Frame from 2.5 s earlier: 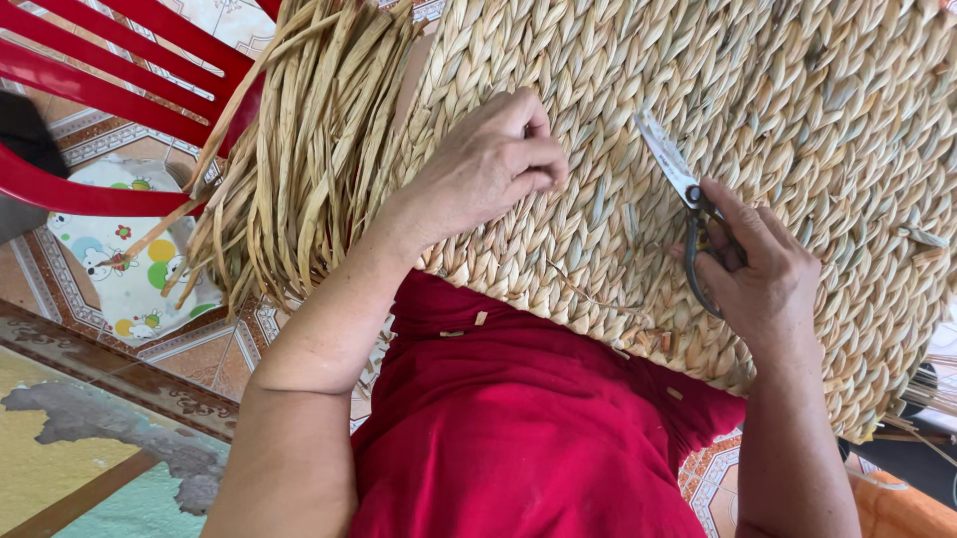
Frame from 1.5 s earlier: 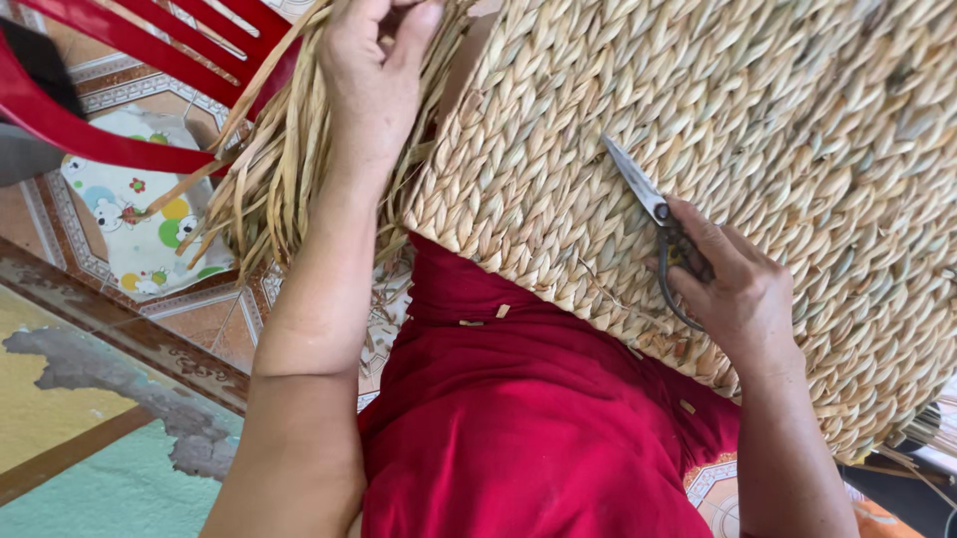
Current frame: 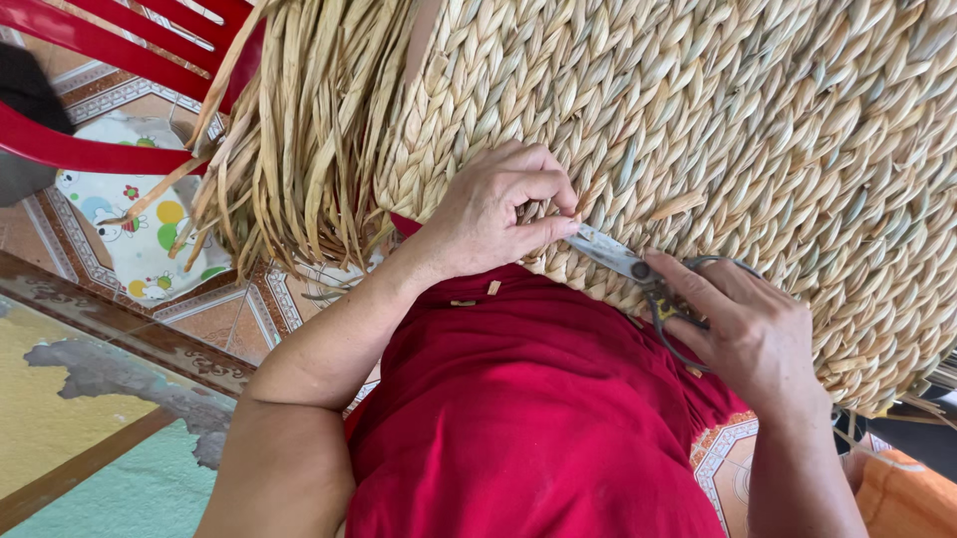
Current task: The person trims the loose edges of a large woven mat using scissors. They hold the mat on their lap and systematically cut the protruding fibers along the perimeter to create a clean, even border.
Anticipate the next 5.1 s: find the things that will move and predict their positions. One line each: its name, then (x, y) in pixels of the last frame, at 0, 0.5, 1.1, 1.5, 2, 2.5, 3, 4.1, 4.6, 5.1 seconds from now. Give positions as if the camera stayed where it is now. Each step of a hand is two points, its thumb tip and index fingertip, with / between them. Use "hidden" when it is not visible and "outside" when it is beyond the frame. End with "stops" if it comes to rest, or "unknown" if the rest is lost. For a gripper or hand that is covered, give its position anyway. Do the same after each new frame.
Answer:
large woven straw mat: (688, 149) (673, 137) (675, 142) (674, 139) (702, 153) (702, 153) (701, 160) (705, 163) (711, 164) (701, 158)
metal scissors with dark handles: (640, 271) (644, 253) (625, 248) (594, 229) (754, 266) (750, 274) (744, 304) (718, 297) (724, 307) (713, 319)
left hand: (571, 233)/(559, 219) (505, 186)/(502, 181) (509, 194)/(492, 185) (512, 181)/(498, 181) (494, 121)/(485, 108) (661, 191)/(655, 178) (672, 209)/(690, 199) (664, 222)/(654, 217) (674, 198)/(667, 192) (652, 243)/(642, 228)
right hand: (662, 324)/(655, 254) (665, 306)/(661, 242) (649, 295)/(642, 231) (622, 295)/(606, 212) (719, 305)/(772, 261) (717, 313)/(770, 263) (741, 357)/(767, 295) (720, 357)/(741, 287) (722, 364)/(742, 300) (725, 379)/(731, 306)

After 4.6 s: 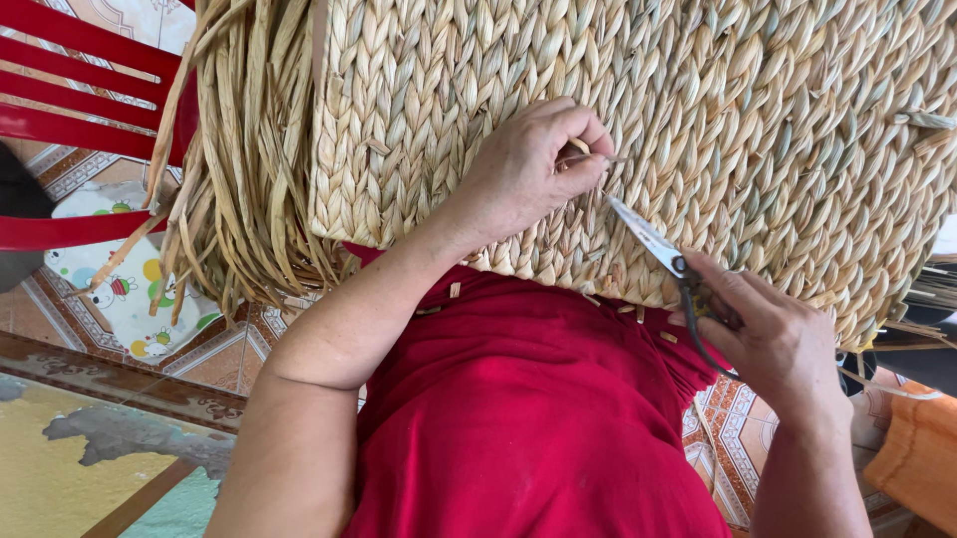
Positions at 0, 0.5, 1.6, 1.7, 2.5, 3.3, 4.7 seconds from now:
metal scissors with dark handles: (679, 266) (670, 280) (658, 276) (644, 270) (630, 283) (702, 279) (719, 291)
left hand: (604, 167)/(595, 164) (594, 217)/(580, 203) (578, 233)/(569, 222) (581, 231)/(570, 221) (576, 236)/(574, 231) (601, 261)/(599, 242) (604, 285)/(593, 279)
right hand: (689, 322)/(693, 256) (694, 336)/(683, 263) (683, 329)/(668, 256) (669, 329)/(657, 254) (656, 340)/(648, 263) (716, 337)/(720, 266) (729, 350)/(730, 275)

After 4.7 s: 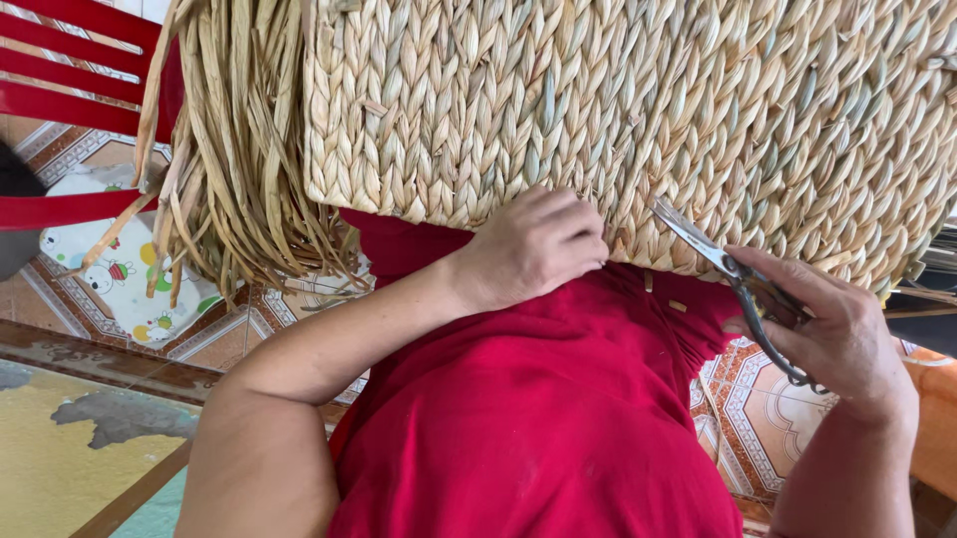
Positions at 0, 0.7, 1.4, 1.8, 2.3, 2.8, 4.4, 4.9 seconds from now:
large woven straw mat: (636, 90) (642, 86) (694, 50) outside (705, 61) (669, 78) (650, 76) hidden
metal scissors with dark handles: (730, 265) (658, 292) outside outside outside outside (896, 213) (815, 102)
left hand: (609, 260)/(597, 254) (596, 238)/(580, 233) outside unknown
right hand: (739, 325)/(741, 247) (690, 339)/(678, 270) outside outside outside outside (857, 273)/(929, 211) (796, 181)/(832, 93)

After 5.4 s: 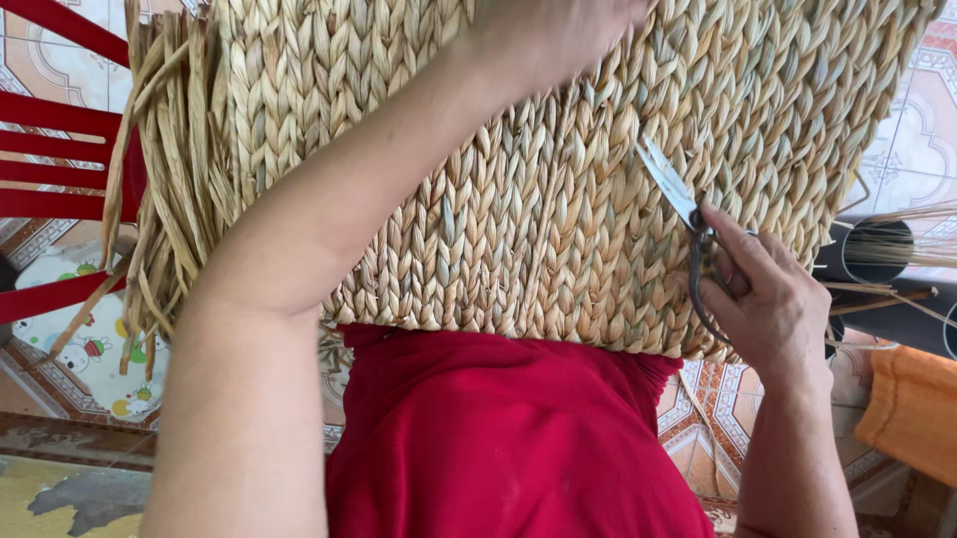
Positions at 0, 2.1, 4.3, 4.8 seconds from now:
large woven straw mat: hidden (540, 103) (548, 118) (645, 101)
metal scissors with dark handles: (698, 221) (535, 97) (763, 199) outside
right hand: (706, 278)/(715, 207) (608, 156)/(613, 88) (774, 232)/(824, 185) (952, 207)/outside

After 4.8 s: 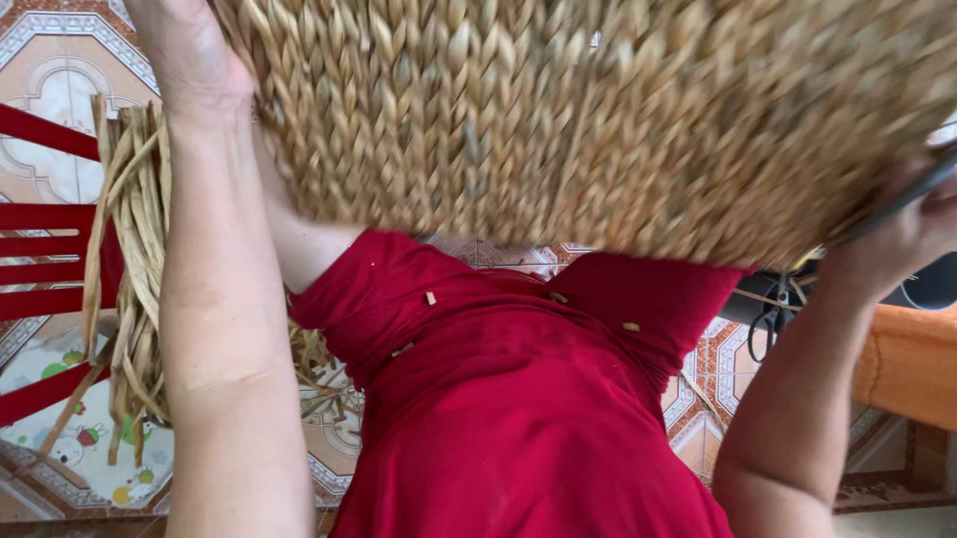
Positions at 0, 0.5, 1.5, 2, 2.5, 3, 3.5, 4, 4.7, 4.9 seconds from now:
large woven straw mat: (591, 97) (563, 55) (486, 78) (510, 80) (546, 78) (520, 55) (524, 60) (539, 65) (547, 74) (546, 62)
metal scissors with dark handles: (924, 182) (853, 88) outside (956, 275) (916, 307) stops
right hand: (875, 146)/(923, 125) (821, 88)/(878, 62) (937, 164)/outside (942, 261)/outside (819, 51)/(933, 30) (418, 46)/outside (376, 66)/(392, 10) (422, 145)/(440, 82) (494, 67)/(511, 14) (697, 42)/(747, 21)

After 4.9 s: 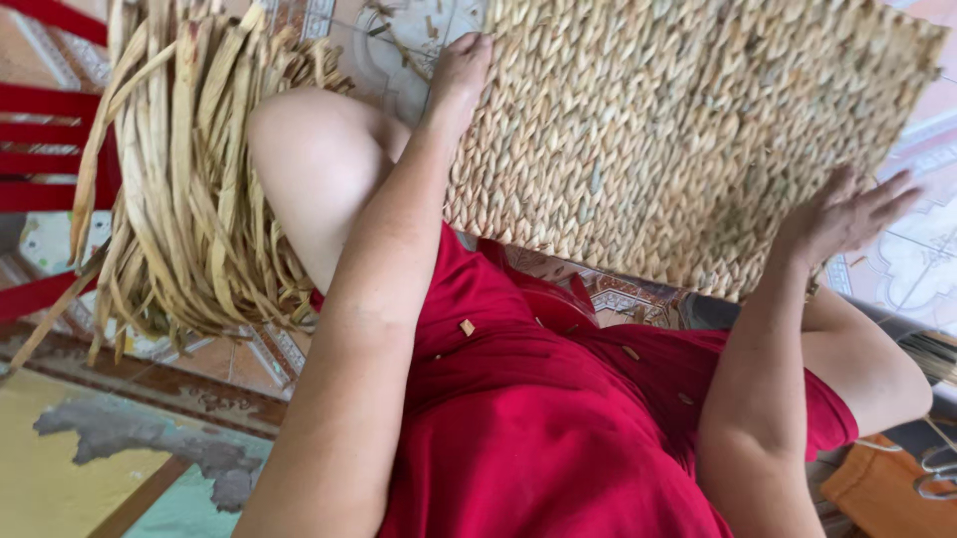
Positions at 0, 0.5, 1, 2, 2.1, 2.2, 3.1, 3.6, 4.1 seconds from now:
large woven straw mat: (691, 127) (656, 142) (635, 143) (644, 137) (645, 139) (628, 148) (652, 141) (658, 150) (666, 140)
left hand: (488, 38)/(495, 45) (459, 7)/(461, 28) (442, 20)/(447, 40) (437, 21)/(446, 42) (440, 21)/(446, 41) (444, 24)/(448, 42) (449, 23)/(456, 35) (449, 29)/(450, 40) outside
right hand: (859, 166)/(923, 164) (824, 240)/(824, 250) (956, 192)/outside (780, 90)/(850, 57) (794, 91)/(868, 64) (805, 99)/(900, 68) (621, 227)/(669, 178) (733, 164)/(810, 134) (679, 119)/(735, 77)

